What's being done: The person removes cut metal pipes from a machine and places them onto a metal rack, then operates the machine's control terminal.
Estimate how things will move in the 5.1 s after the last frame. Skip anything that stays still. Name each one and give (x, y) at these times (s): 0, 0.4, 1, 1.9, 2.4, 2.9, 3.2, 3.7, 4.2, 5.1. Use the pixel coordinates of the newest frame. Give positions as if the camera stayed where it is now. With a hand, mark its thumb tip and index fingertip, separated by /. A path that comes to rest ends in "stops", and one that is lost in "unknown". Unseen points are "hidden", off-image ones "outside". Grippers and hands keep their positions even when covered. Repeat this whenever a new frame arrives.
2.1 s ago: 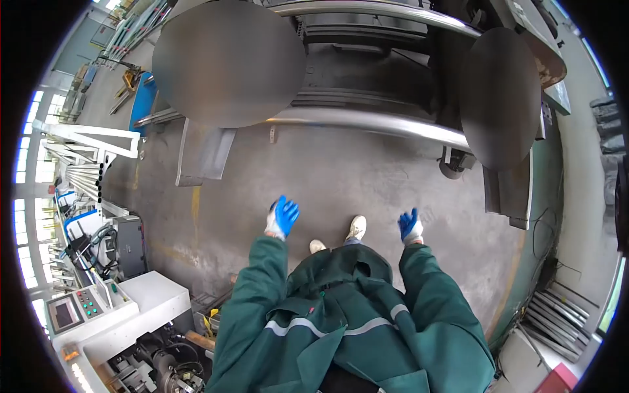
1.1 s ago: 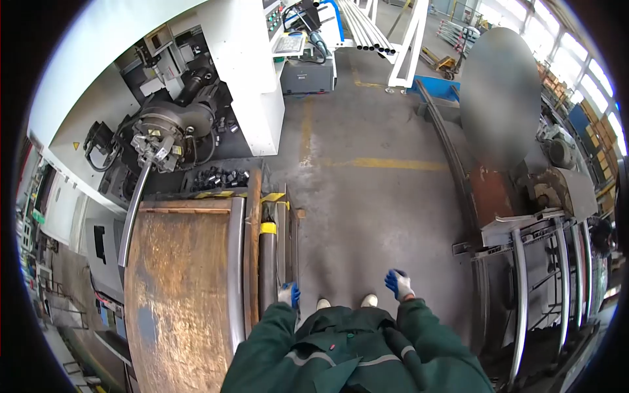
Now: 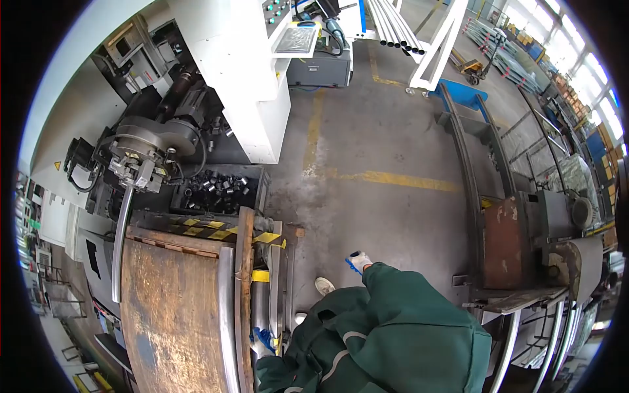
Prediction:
left hand: (253, 329)/(256, 329) (225, 349)/(221, 349) (228, 361)/(218, 362) (218, 360)/(221, 362) (217, 359)/(225, 360) (218, 359)/(224, 360) (220, 358)/(224, 360) (220, 358)/(223, 361) (218, 359)/(220, 362) (229, 380)/(227, 383)
right hand: (346, 258)/(349, 260) (290, 267)/(294, 265) (240, 300)/(244, 298) (214, 297)/(218, 293) (214, 299)/(218, 295) (212, 299)/(217, 298) (212, 299)/(217, 298) (213, 298)/(217, 297) (212, 299)/(216, 298) (206, 326)/(205, 326)

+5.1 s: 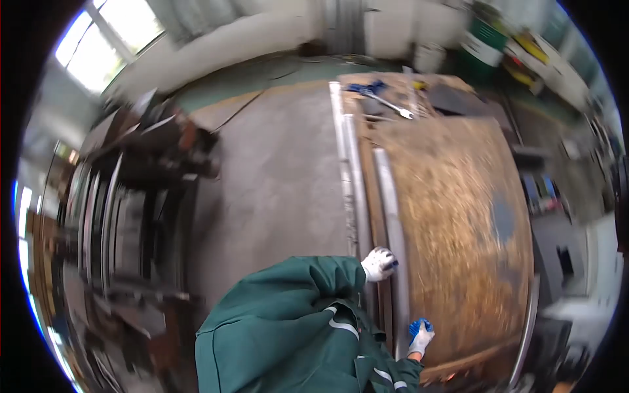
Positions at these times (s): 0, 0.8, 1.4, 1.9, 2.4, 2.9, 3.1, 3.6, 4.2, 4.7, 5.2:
left hand: (392, 269)/(395, 262) (361, 240)/(361, 232) (375, 242)/(375, 235) (378, 244)/(378, 236) (401, 256)/(408, 250) (412, 261)/(414, 254) (413, 262)/(413, 255) (410, 262)/(409, 255) (416, 265)/(412, 261) stops
right hand: (421, 319)/(422, 319) (386, 262)/(390, 258) (395, 270)/(397, 267) (401, 276)/(402, 275) (431, 302)/(435, 303) (448, 325)/(447, 324) (424, 310)/(426, 311) (421, 314)/(422, 316) (424, 315)/(425, 315) (463, 330)/(463, 329) (520, 325)/(518, 322)

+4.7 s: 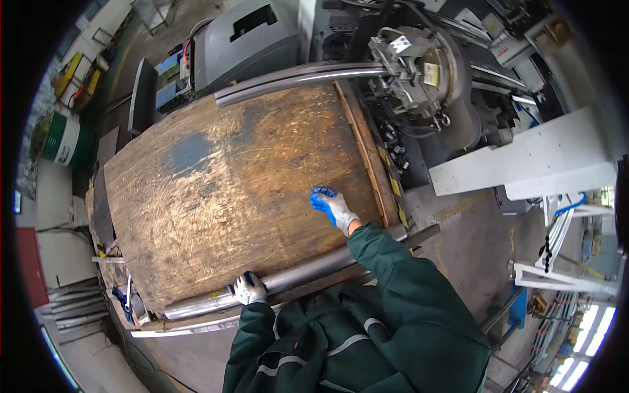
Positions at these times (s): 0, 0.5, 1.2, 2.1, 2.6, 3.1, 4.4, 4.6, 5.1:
shiny steel pipe: (300, 76) (300, 76) (290, 69) (291, 70) (287, 77) (179, 251) outside outside outside
left hand: (251, 274)/(249, 276) (250, 272)/(248, 274) (251, 271)/(249, 271) (251, 270)/(248, 271) (250, 270)/(248, 271) (212, 284)/(197, 279) outside outside outside
right hand: (316, 194)/(315, 190) (308, 96)/(306, 95) (318, 64)/(313, 64) (317, 64)/(312, 64) (311, 68)/(307, 68) (204, 228)/(197, 221) outside outside outside

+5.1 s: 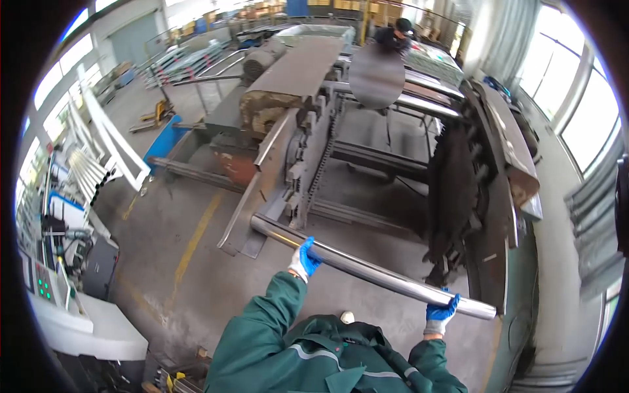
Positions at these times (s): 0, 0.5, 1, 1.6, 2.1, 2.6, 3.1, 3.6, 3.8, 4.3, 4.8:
shiny steel pipe: (371, 273) (370, 262) (374, 263) (378, 261) (379, 257) (380, 203) stops
left hand: (310, 238)/(309, 246) (314, 232)/(312, 240) (316, 227)/(317, 233) (323, 227)/(326, 228) (327, 225)/(328, 230) (320, 241)/(322, 245) (280, 315)/(283, 316) (244, 392)/(245, 387) (242, 382)/(245, 377) (261, 366)/(268, 356) (253, 345)/(263, 337)
right hand: (459, 297)/(452, 291) (452, 272)/(446, 267) (447, 269)/(445, 264) (447, 265)/(445, 266) (446, 263)/(446, 265) (444, 266)/(434, 267) (374, 267)/(374, 272) (247, 359)/(241, 359) (234, 383)/(226, 382) (274, 379)/(261, 367) (270, 356)/(257, 342)

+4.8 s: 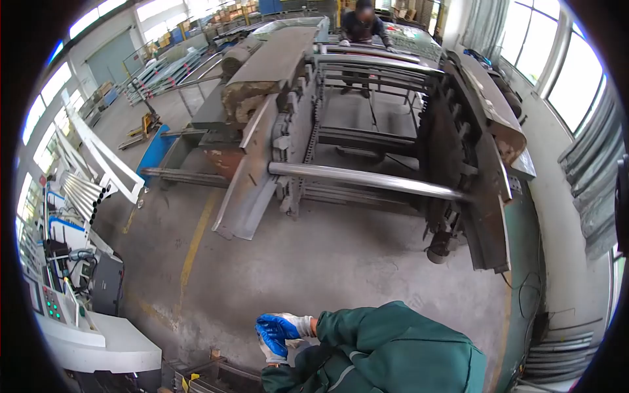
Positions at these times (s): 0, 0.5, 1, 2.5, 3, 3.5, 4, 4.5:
black computer mouse: hidden hidden hidden hidden hidden hidden (54, 242) (53, 263)
blue and white work glove: hidden hidden hidden hidden hidden (131, 143) (124, 201) (140, 228)
left hand: (257, 327)/(265, 318) (171, 305)/(178, 299) (139, 252)/(145, 252) (129, 140)/(133, 141) (143, 131)/(147, 132) (138, 136)/(139, 140) (125, 192)/(126, 195) (137, 235)/(142, 238)
right hand: (273, 336)/(259, 322) (181, 288)/(177, 289) (170, 222)/(167, 225) (139, 134)/(137, 136) (154, 130)/(153, 130) (130, 136)/(132, 133) (93, 200)/(95, 201) (59, 273)/(56, 273)

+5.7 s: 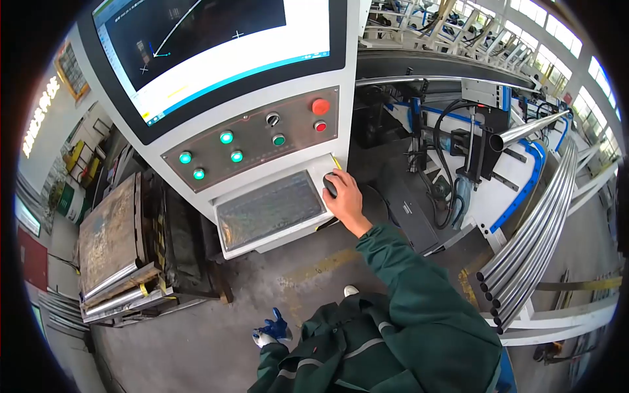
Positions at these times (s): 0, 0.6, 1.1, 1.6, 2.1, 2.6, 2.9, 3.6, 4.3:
blue and white work glove: (275, 327) (276, 339) (279, 344) (258, 328) (195, 355) (154, 354) (123, 358) (96, 351) (86, 341)
left hand: (253, 328)/(258, 325) (258, 340)/(262, 338) (276, 339)/(269, 339) (244, 333)/(248, 329) (181, 373)/(183, 366) (156, 370)/(160, 367) (119, 356)/(123, 353) (92, 351)/(94, 350) (83, 338)/(81, 338)
right hand: (328, 190)/(330, 178) (327, 190)/(328, 178) (323, 190)/(326, 174) (305, 241)/(302, 231) (201, 338)/(197, 341) (154, 354)/(152, 352) (124, 354)/(125, 353) (94, 344)/(92, 342) (88, 339)/(89, 340)

